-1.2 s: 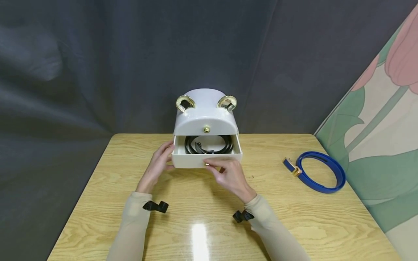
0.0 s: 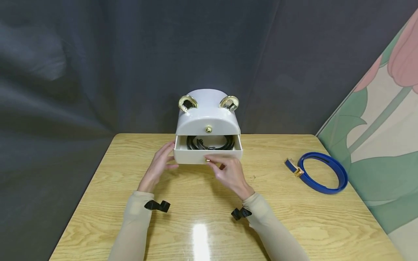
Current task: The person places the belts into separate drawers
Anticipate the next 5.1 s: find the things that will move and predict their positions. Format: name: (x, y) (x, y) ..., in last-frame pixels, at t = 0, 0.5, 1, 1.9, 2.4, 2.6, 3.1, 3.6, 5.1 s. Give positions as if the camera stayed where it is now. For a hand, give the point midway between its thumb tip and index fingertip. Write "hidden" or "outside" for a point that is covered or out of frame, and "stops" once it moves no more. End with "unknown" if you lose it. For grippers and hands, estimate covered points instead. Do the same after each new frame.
white rectangular drawer with gold knob: (208, 154) (208, 152) (208, 149) (208, 146) (208, 145) (208, 144) stops
right hand: (211, 161) (212, 158) (211, 155) (211, 151) (211, 148) stops

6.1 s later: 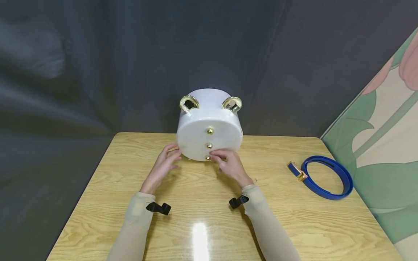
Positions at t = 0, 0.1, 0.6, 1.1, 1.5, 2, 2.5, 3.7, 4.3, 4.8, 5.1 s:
right hand: (216, 156) (214, 157) (210, 159) (210, 158) (210, 158) (210, 159) (211, 159) (211, 162) (211, 165) (211, 169) (211, 170)

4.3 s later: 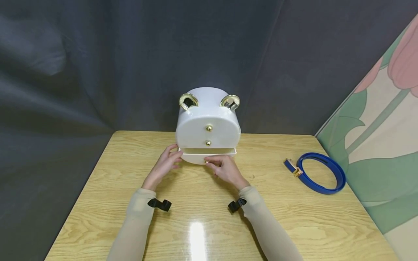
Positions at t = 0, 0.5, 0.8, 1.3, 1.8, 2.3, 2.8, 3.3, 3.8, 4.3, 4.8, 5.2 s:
white curved drawer with gold knob: (207, 156) (207, 157) (207, 159) (207, 161) (208, 161) (208, 163) stops
left hand: (184, 147) (184, 147) (184, 148) (184, 148) (184, 148) (184, 148) (184, 150) (184, 151) (184, 152) (184, 151) (186, 154) (188, 156)
right hand: (210, 162) (210, 166) (210, 167) (209, 170) (210, 172) (210, 175) (211, 177) (211, 178) (213, 178) (218, 178) (226, 178) (233, 179)

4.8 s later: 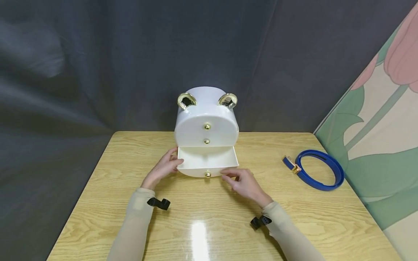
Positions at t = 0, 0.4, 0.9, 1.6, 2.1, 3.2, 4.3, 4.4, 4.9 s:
blue belt with gold buckle: (317, 170) (317, 170) (317, 170) (317, 170) (317, 170) (317, 170) (313, 167) (311, 166) (308, 164)
right hand: (225, 176) (232, 177) (240, 175) (256, 171) (270, 166) (301, 162) (298, 164) stops

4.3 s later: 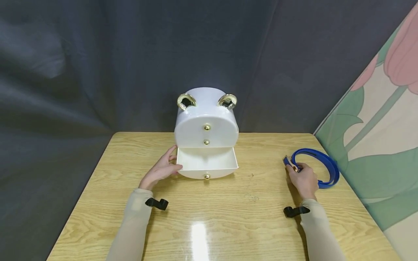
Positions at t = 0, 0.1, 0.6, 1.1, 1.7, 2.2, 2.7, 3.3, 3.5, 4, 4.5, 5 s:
blue belt with gold buckle: (313, 167) (311, 167) (308, 164) (306, 163) (304, 162) (304, 162) (302, 161) (298, 159) (296, 158) (290, 157) (284, 158) (275, 158)
right hand: (298, 165) (297, 165) (295, 166) (296, 168) (297, 167) (298, 168) (296, 167) (294, 167) (293, 167) (287, 168) (282, 170) (276, 173)

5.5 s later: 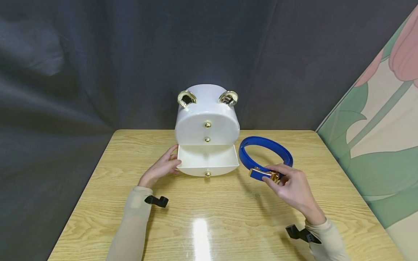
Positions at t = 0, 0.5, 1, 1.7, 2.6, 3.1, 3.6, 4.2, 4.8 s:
blue belt with gold buckle: (266, 157) (256, 160) (242, 163) (226, 162) (211, 159) (207, 156) stops
right hand: (268, 175) (261, 179) (250, 181) (236, 178) (219, 167) (211, 161) stops

